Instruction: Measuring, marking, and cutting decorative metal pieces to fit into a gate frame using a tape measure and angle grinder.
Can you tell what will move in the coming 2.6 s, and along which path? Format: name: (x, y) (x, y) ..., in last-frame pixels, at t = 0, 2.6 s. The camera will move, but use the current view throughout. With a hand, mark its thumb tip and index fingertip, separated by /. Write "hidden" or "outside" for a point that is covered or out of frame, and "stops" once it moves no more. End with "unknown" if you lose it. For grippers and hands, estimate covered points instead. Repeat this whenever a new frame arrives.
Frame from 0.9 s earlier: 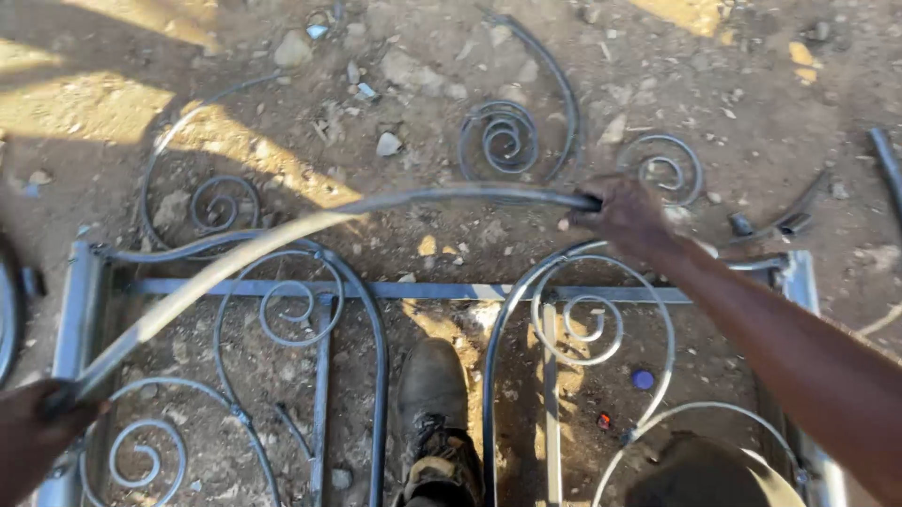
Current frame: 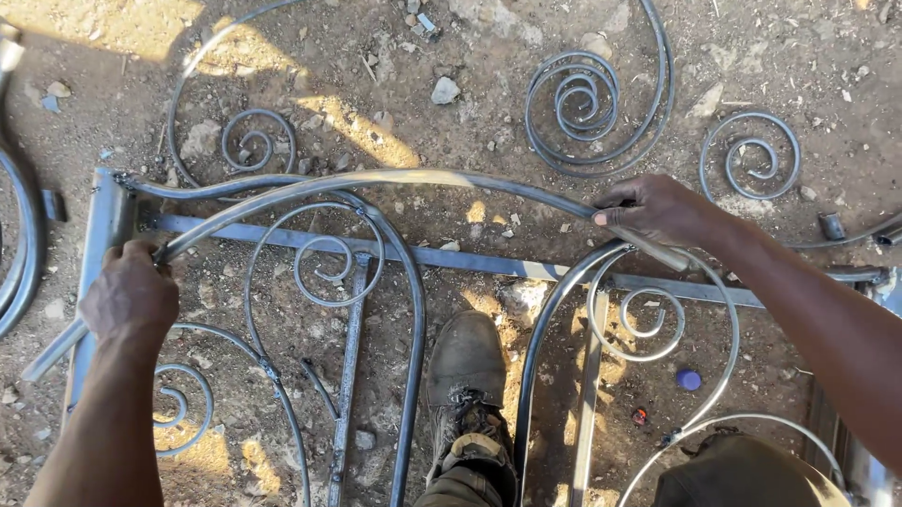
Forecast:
left hand: (154, 272)/(153, 243) (209, 285)/(203, 273)
right hand: (600, 220)/(592, 205) (841, 364)/(890, 422)

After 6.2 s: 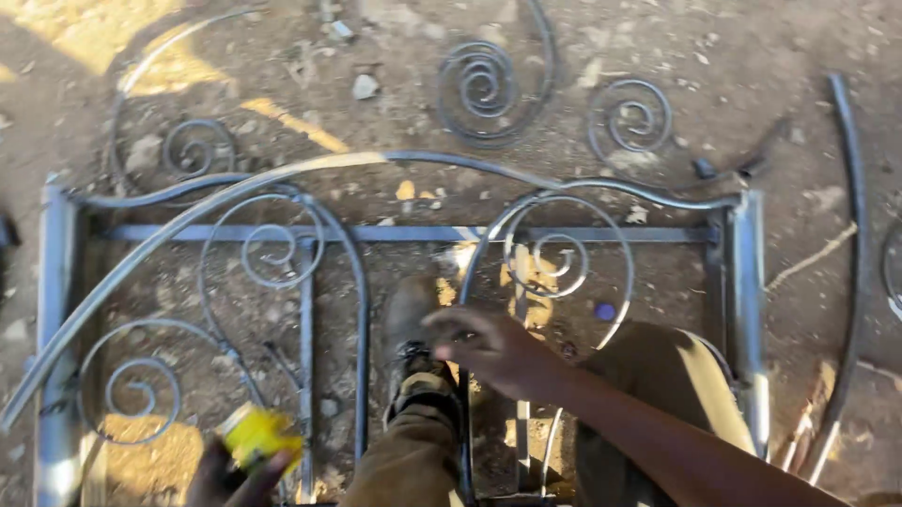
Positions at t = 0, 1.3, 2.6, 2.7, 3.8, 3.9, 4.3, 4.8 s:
yellow tape measure: (258, 437) (353, 252) (413, 168) (411, 166) (440, 167) stops
left hand: (326, 427)/(305, 389) (396, 247)/(390, 233) (430, 173)/(424, 178) (429, 171)/(419, 179) (452, 173)/(447, 174) stops
right hand: (441, 348)/(432, 324) (782, 204)/(777, 217) (687, 205)/(678, 202) (688, 205)/(680, 203) (566, 200)/(575, 199) stops

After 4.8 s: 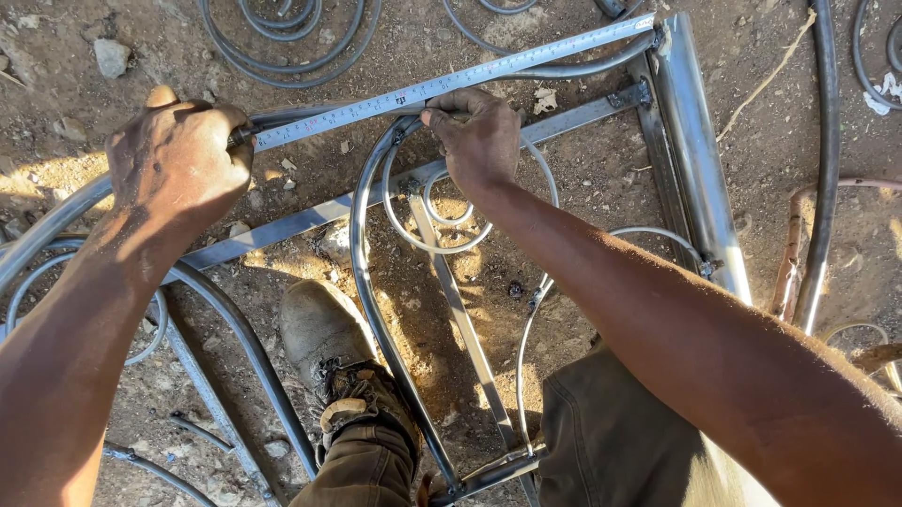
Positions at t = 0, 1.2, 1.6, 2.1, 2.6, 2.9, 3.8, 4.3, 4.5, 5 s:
long arched steel tube: (85, 199) (85, 199) (85, 199) (85, 199) (85, 199) (85, 199) (85, 199) (85, 199) (85, 199) (66, 228)
yellow tape measure: (221, 142) (236, 320) (229, 321) (254, 216) (246, 203) (249, 198) (255, 188) (247, 195) (281, 174) (415, 133)
dark marker pen: hidden (145, 324) (64, 331) (10, 278) outside (3, 268) (13, 265) (6, 268) outside outside
left hand: (238, 144)/(244, 137) (161, 304)/(192, 307) (78, 314)/(111, 317) (19, 266)/(52, 263) (4, 263)/(43, 264) (9, 254)/(44, 252) (29, 246)/(49, 248) (22, 242)/(47, 255) outside (13, 270)/outside
right hand: (422, 113)/(431, 107) (154, 295)/(201, 293) (163, 318)/(191, 308) (188, 213)/(221, 203) (184, 197)/(223, 190) (179, 192)/(210, 169) (186, 185)/(217, 160) (181, 187)/(210, 176) (226, 143)/(246, 149) (382, 84)/(380, 93)

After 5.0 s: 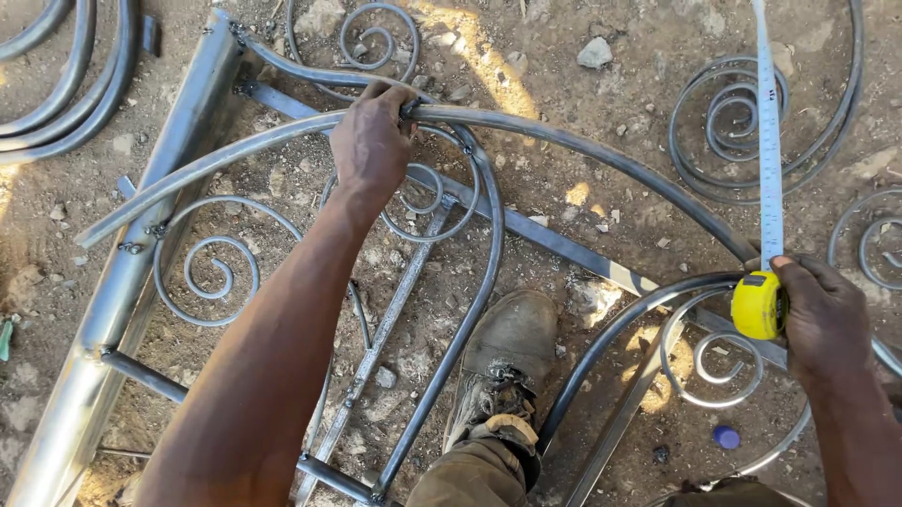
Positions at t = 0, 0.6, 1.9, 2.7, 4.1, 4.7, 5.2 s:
long arched steel tube: (437, 113) (433, 107) (448, 99) (500, 104) stops
yellow tape measure: (758, 304) (760, 304) (779, 297) (887, 481) (697, 465) stops
dark marker pen: (407, 110) (415, 102) (421, 96) (421, 270) (731, 314) (783, 295) (813, 291)
left hand: (419, 121)/(420, 100) (418, 119)/(419, 94) (424, 107)/(429, 86) (454, 277)/(459, 266) (759, 334)/(743, 316) (779, 308)/(791, 294) (803, 297)/(815, 288)
right hand: (779, 258)/(761, 257) (780, 258)/(769, 258) (800, 251)/(774, 247) outside/(879, 420) (804, 345)/(794, 343) (840, 301)/(834, 294) (823, 293)/(819, 288)

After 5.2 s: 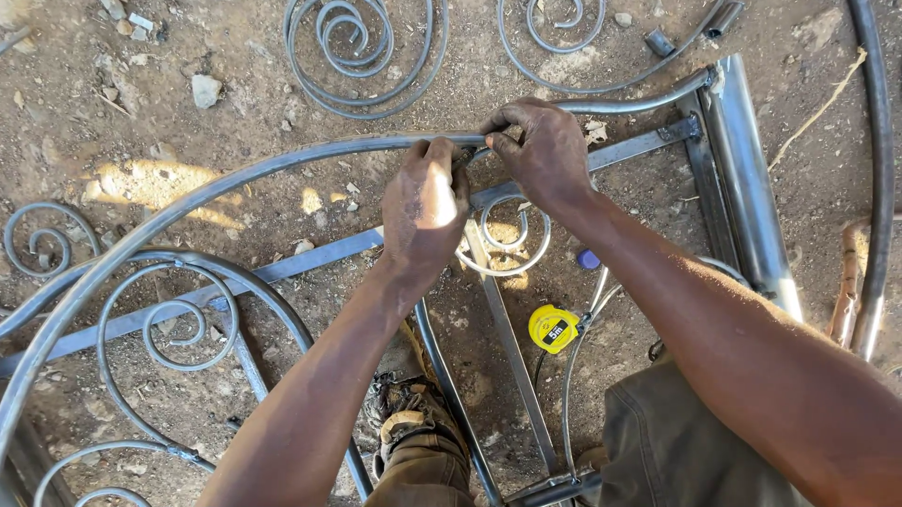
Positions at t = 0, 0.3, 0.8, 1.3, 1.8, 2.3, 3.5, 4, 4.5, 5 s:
long arched steel tube: (190, 201) (190, 201) (190, 201) (190, 201) (190, 201) (190, 201) (190, 201) (190, 201) (158, 227) (158, 225)
yellow tape measure: (552, 328) (552, 328) (552, 328) (552, 328) (519, 328) (490, 347) (463, 308) stops
dark marker pen: (459, 161) (445, 166) (455, 168) (440, 182) (426, 177) (426, 171) (451, 167) (418, 165) (170, 318) (119, 305)
left hand: (457, 172)/(460, 156) (447, 180)/(450, 164) (448, 172)/(454, 163) (447, 187)/(449, 176) (425, 175)/(429, 163) (431, 175)/(429, 165) (441, 146)/(467, 174) (408, 172)/(418, 166) (176, 318)/(167, 319) (123, 300)/(116, 300)
right hand: (494, 138)/(488, 138) (497, 136)/(487, 135) (492, 141)/(491, 135) (542, 303)/(558, 295) (531, 326)/(506, 320) (480, 386)/(479, 378) (464, 430)/(499, 432) (472, 404)/(483, 410) (492, 149)/(492, 124) (485, 144)/(482, 127)

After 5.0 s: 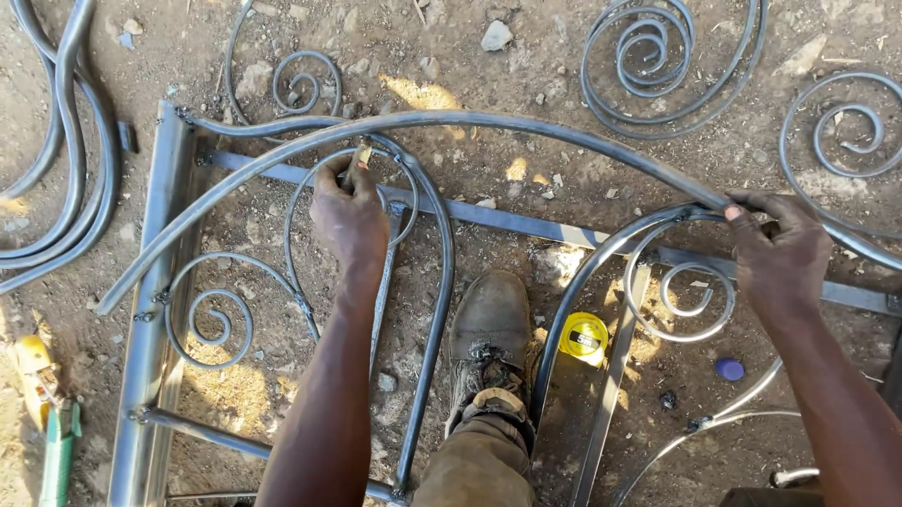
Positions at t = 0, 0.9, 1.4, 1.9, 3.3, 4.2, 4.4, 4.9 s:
long arched steel tube: (388, 120) (382, 122) (378, 122) (379, 123) (376, 125) (479, 112) (531, 104) (589, 91)
dark marker pen: (355, 166) (355, 164) (356, 162) (348, 162) (365, 160) (380, 145) (495, 118) (770, 100)
left hand: (362, 164)/(354, 161) (363, 158)/(360, 154) (366, 155)/(361, 154) (350, 161)/(351, 156) (369, 150)/(366, 153) (410, 148)/(390, 138) (512, 114)/(502, 109) (800, 135)/(787, 124)
right hand: (729, 214)/(735, 197) (731, 215)/(734, 198) (731, 215)/(735, 196) (731, 216)/(737, 197) (732, 213)/(735, 197) (754, 213)/(755, 198) (761, 212)/(768, 207) (744, 213)/(748, 215)

